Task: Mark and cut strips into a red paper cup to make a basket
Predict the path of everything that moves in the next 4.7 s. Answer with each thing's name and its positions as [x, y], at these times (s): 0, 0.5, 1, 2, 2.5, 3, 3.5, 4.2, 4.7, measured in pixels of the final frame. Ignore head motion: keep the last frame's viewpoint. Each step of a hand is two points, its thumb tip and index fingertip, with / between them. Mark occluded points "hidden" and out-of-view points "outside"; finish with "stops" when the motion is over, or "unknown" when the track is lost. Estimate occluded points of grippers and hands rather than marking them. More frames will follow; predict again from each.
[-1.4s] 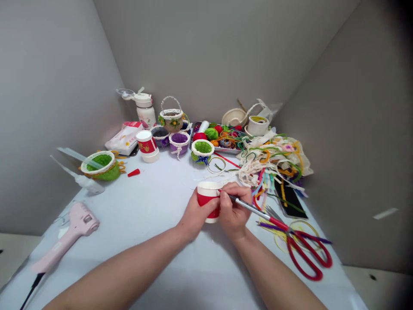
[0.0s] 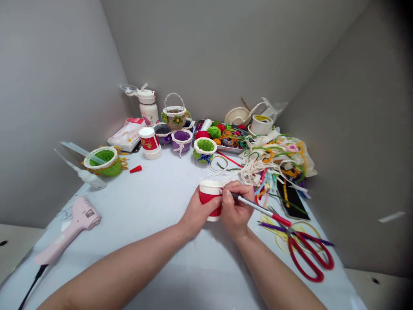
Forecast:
red and silver marker pen: [256, 207] [256, 206] [256, 207] [256, 206] [260, 205] [270, 206] [260, 209] stops
right hand: [227, 190]/[231, 194] [228, 190]/[231, 194] [227, 189]/[231, 194] [227, 189]/[230, 194] [229, 188]/[232, 192] [240, 189]/[244, 192] [228, 190]/[231, 194] stops

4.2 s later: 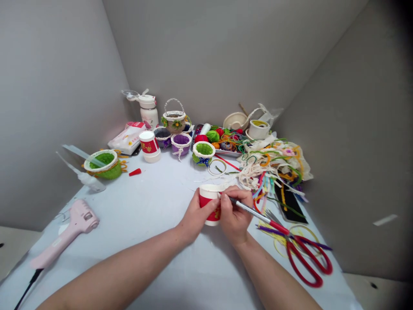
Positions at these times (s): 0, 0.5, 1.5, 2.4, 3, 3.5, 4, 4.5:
red and silver marker pen: [254, 213] [254, 212] [254, 211] [254, 211] [256, 211] [262, 203] [258, 212] [258, 212]
right hand: [225, 195]/[228, 198] [226, 194]/[229, 198] [225, 194]/[228, 199] [224, 194]/[227, 198] [226, 193]/[229, 198] [231, 188]/[235, 192] [227, 194]/[231, 198] [227, 194]/[230, 199]

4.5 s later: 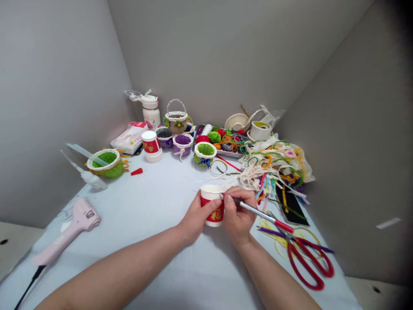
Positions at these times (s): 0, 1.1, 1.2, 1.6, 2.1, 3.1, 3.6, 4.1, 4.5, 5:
red paper cup: [213, 206] [213, 206] [212, 206] [213, 206] [213, 206] [213, 206] [216, 206] [215, 205] [221, 199] [223, 206]
red and silver marker pen: [259, 213] [259, 211] [259, 211] [258, 211] [258, 212] [263, 205] [268, 199] [273, 200] [272, 214] [265, 226]
left hand: [220, 199]/[216, 189] [220, 200]/[216, 189] [221, 200]/[216, 190] [221, 199]/[216, 189] [220, 200]/[216, 189] [214, 192]/[220, 192] [210, 190]/[224, 191] [211, 191]/[225, 195] [231, 218]/[219, 185] [229, 217]/[221, 193]
right hand: [229, 195]/[232, 199] [228, 194]/[232, 199] [228, 195]/[232, 200] [228, 194]/[231, 199] [228, 194]/[231, 199] [234, 190]/[237, 195] [239, 186]/[243, 192] [244, 184]/[247, 188] [247, 194]/[248, 193] [244, 205]/[244, 203]

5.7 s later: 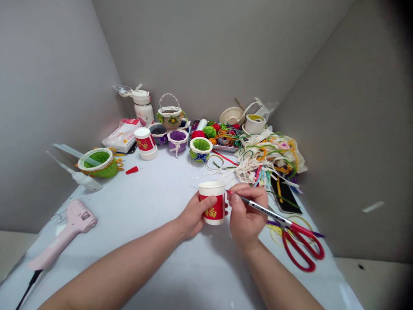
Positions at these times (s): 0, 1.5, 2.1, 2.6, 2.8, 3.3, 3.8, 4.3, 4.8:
red paper cup: [212, 203] [209, 202] [208, 201] [209, 202] [209, 202] [207, 198] [210, 198] [221, 203] [226, 194]
red and silver marker pen: [261, 209] [253, 207] [253, 207] [254, 208] [254, 208] [268, 201] [255, 215] [244, 218] [238, 219]
left hand: [217, 197]/[221, 192] [219, 197]/[218, 187] [219, 197]/[218, 188] [220, 198]/[219, 190] [220, 197]/[218, 189] [206, 185]/[219, 191] [207, 186]/[218, 190] [219, 199]/[220, 188] [219, 195]/[223, 191]
right hand: [235, 194]/[241, 196] [224, 191]/[227, 195] [223, 191]/[227, 195] [224, 190]/[227, 196] [223, 191]/[227, 196] [237, 183]/[241, 187] [245, 190]/[241, 186] [222, 211]/[235, 203] [222, 205]/[239, 200]

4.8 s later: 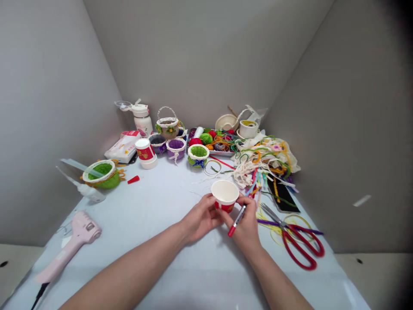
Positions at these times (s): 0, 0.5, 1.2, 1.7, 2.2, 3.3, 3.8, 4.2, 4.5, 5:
red paper cup: [225, 197] [221, 197] [219, 193] [219, 193] [219, 192] [221, 195] [224, 201] [226, 203] [227, 208] [226, 208]
red and silver marker pen: [237, 221] [236, 221] [234, 245] [236, 246] [234, 245] [244, 246] [256, 252] [269, 257] [272, 262] [282, 270]
left hand: [217, 198]/[221, 195] [214, 195]/[223, 196] [211, 193]/[223, 197] [211, 193]/[223, 195] [212, 194]/[224, 195] [213, 195]/[225, 194] [214, 198]/[229, 198] [215, 202]/[232, 200] [214, 205]/[234, 204] [212, 205]/[235, 204]
right hand: [222, 209]/[236, 202] [223, 211]/[237, 204] [219, 225]/[222, 226] [222, 224]/[224, 228] [222, 222]/[222, 224] [232, 220]/[234, 226] [242, 224]/[247, 231] [249, 228]/[258, 237] [252, 232]/[260, 240] [257, 239]/[266, 251]

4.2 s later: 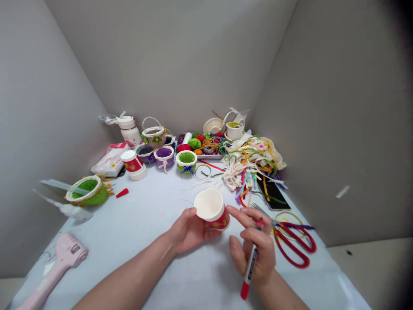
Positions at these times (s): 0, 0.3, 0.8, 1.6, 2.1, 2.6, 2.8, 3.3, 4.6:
red paper cup: [212, 209] [212, 214] [211, 215] [210, 233] [210, 246] [212, 260] [215, 270] [218, 277] [223, 284]
red and silver marker pen: [252, 262] [254, 267] [262, 274] [274, 280] [278, 283] [276, 283] [287, 273] [276, 270] [256, 260]
left hand: [199, 209]/[218, 205] [198, 213]/[220, 209] [195, 213]/[221, 209] [192, 225]/[220, 212] [190, 236]/[221, 218] [192, 247]/[224, 225] [195, 257]/[228, 230] [201, 267]/[229, 237] [213, 279]/[228, 251]
right hand: [234, 232]/[240, 242] [237, 237]/[241, 245] [240, 244]/[246, 257] [252, 265]/[254, 272] [254, 281]/[257, 283] [260, 292]/[258, 286] [271, 275]/[264, 272] [271, 269]/[259, 275] [240, 245]/[236, 256]

